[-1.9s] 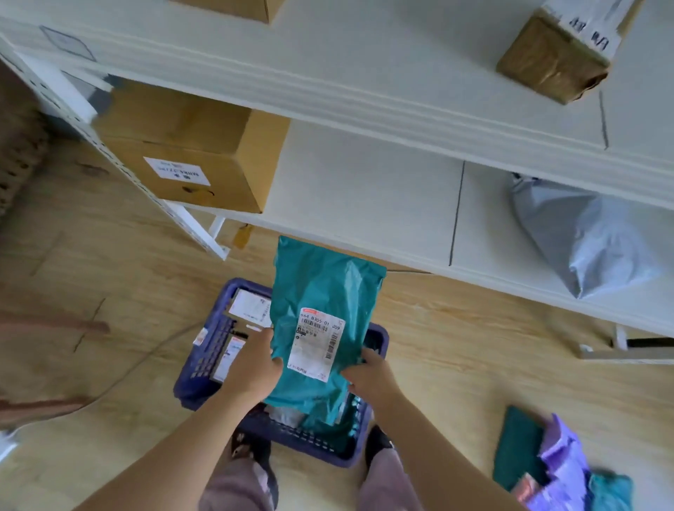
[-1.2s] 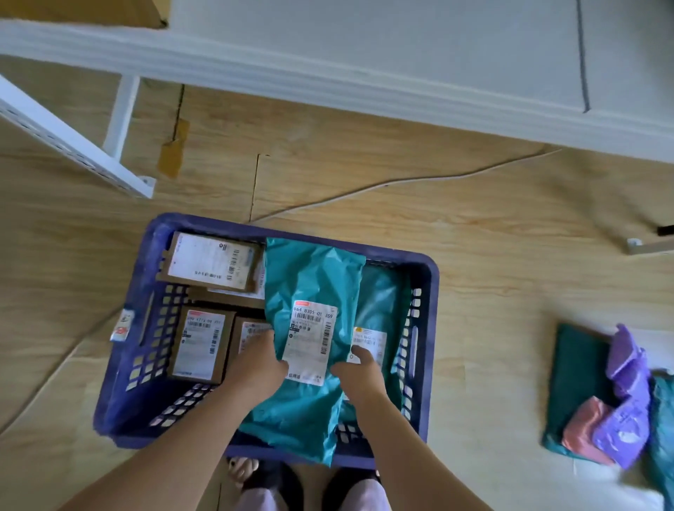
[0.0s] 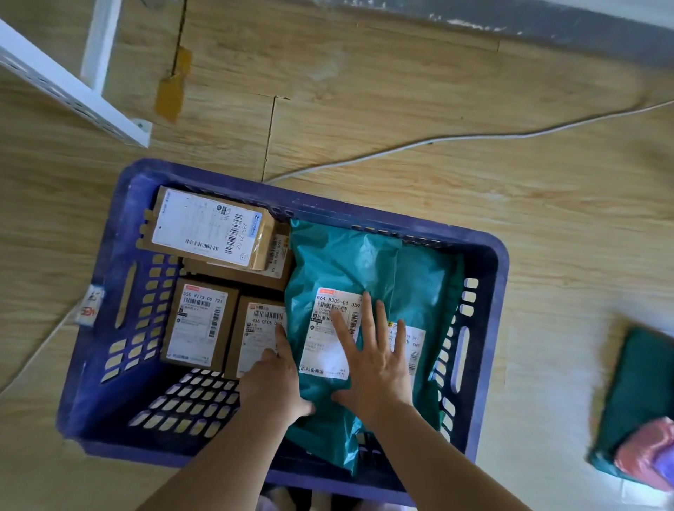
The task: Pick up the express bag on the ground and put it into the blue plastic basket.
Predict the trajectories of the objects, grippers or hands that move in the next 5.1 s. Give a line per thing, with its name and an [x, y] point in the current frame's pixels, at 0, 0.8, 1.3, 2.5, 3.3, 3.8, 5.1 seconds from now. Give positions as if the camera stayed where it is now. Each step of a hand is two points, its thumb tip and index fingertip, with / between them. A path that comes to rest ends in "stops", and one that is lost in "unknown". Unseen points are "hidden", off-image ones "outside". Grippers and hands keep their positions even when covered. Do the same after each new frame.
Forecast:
left hand: [318, 401]/[279, 317] [297, 388]/[288, 308] [424, 378]/[424, 310] unknown
right hand: [328, 387]/[341, 302] [357, 378]/[356, 310] [498, 377]/[483, 305] unknown

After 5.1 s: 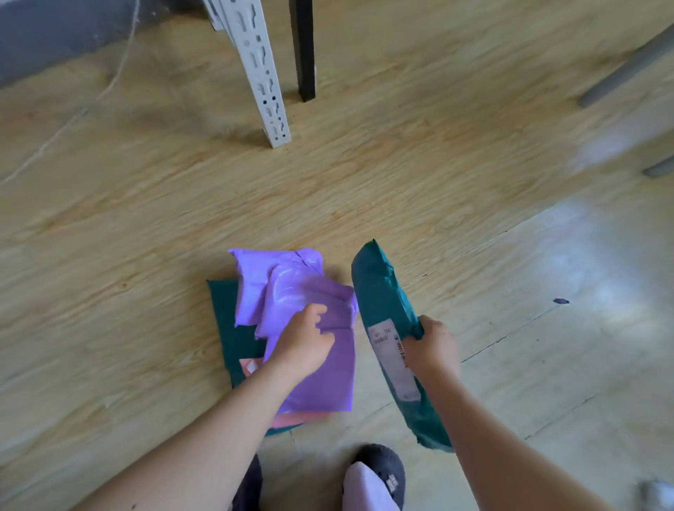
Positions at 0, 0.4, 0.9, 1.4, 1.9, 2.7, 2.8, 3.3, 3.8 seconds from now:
long teal express bag: [393, 342] [392, 368] hidden hidden hidden hidden hidden outside outside
left hand: [326, 331]/[323, 305] [269, 378]/[268, 322] unknown
right hand: [415, 340]/[410, 340] [445, 354]/[432, 353] unknown

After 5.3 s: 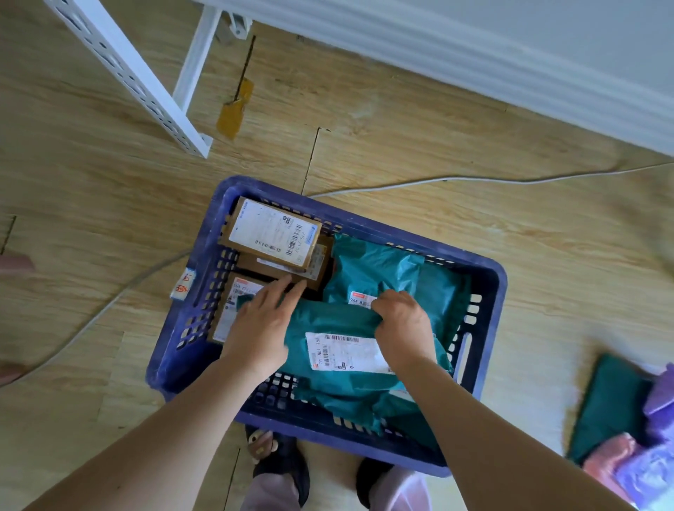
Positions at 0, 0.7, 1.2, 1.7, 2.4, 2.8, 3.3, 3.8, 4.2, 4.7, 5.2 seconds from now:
long teal express bag: [339, 346] [376, 349] [306, 358] [359, 353] [401, 316] [412, 351] [418, 339] [417, 348] stops
left hand: [282, 332]/[300, 271] [366, 310]/[370, 307] [293, 302]/[293, 307] [354, 299]/[351, 299] [398, 318]/[382, 313] [382, 358]/[373, 367] [397, 409]/[377, 393] [400, 366]/[379, 341] [616, 392]/[621, 338] outside outside
right hand: [398, 331]/[376, 324] [414, 349]/[397, 331] [385, 352]/[372, 342] [427, 351]/[417, 340] [414, 352]/[413, 352] [448, 375]/[461, 356] [400, 382]/[426, 316] [457, 363]/[466, 316] outside outside outside

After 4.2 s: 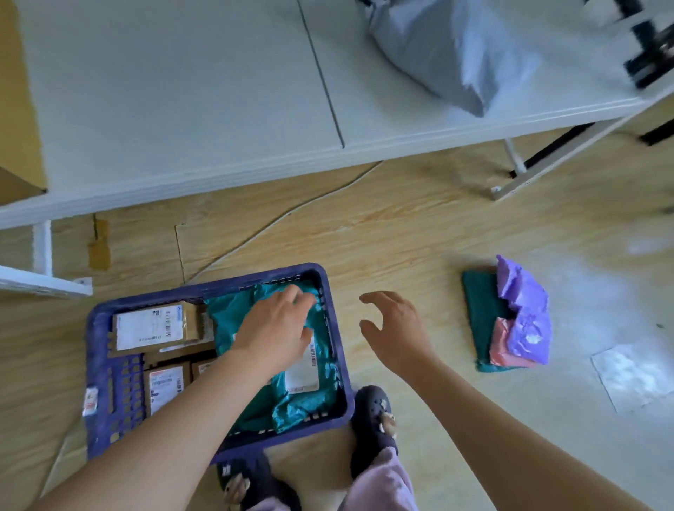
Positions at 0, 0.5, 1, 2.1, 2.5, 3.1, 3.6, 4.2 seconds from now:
purple express bag: [509, 276] [509, 276] [509, 276] [515, 271] [506, 276] [600, 246] [608, 243] [504, 350]
left hand: [318, 319]/[319, 287] [506, 340]/[503, 308] [660, 350]/[645, 323] [534, 265]/[508, 253] [520, 272]/[509, 267] [614, 248]/[627, 235] [623, 279]/[642, 256] [497, 373]/[490, 378]
right hand: [365, 317]/[358, 290] [577, 363]/[563, 343] outside [571, 281]/[557, 276] [563, 287]/[550, 283] [644, 229]/[635, 241] [671, 249]/[665, 234] [590, 344]/[547, 317]

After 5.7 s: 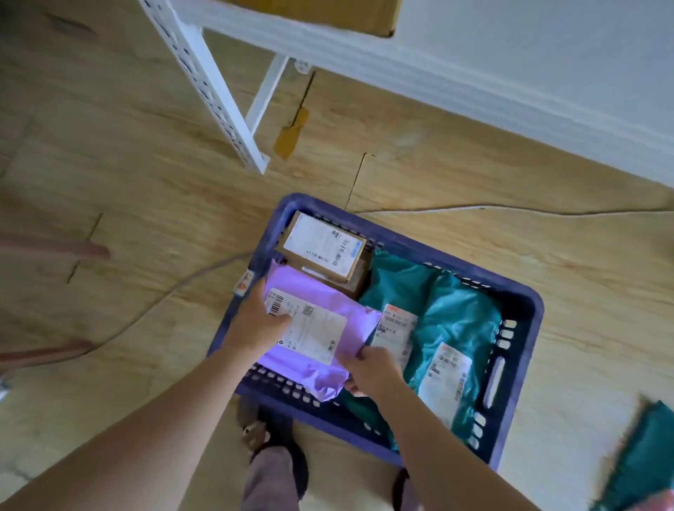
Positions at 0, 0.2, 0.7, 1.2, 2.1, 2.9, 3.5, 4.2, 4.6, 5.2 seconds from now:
left hand: [282, 315]/[275, 263] [279, 318]/[269, 271] [282, 346]/[288, 306] [329, 304]/[341, 266] unknown
right hand: [337, 361]/[344, 372] [332, 350]/[329, 354] [321, 349]/[331, 310] [413, 323]/[392, 307] unknown

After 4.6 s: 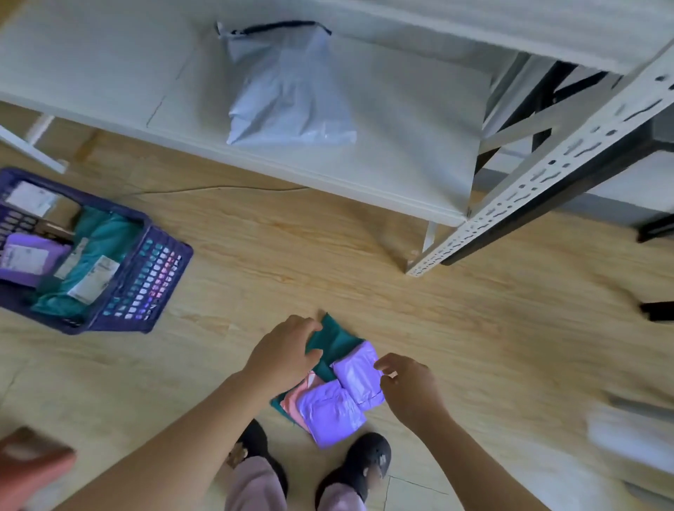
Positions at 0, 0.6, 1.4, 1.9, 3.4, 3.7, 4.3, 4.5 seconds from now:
small purple express bag: [360, 373] [368, 369] [353, 349] [334, 335] outside outside outside outside
left hand: [319, 344]/[321, 319] [306, 361]/[308, 345] [295, 354]/[296, 337] [228, 346]/[230, 315] outside outside outside outside
right hand: [389, 375]/[373, 363] [334, 375]/[328, 368] [344, 350]/[342, 349] [327, 318]/[317, 302] unknown

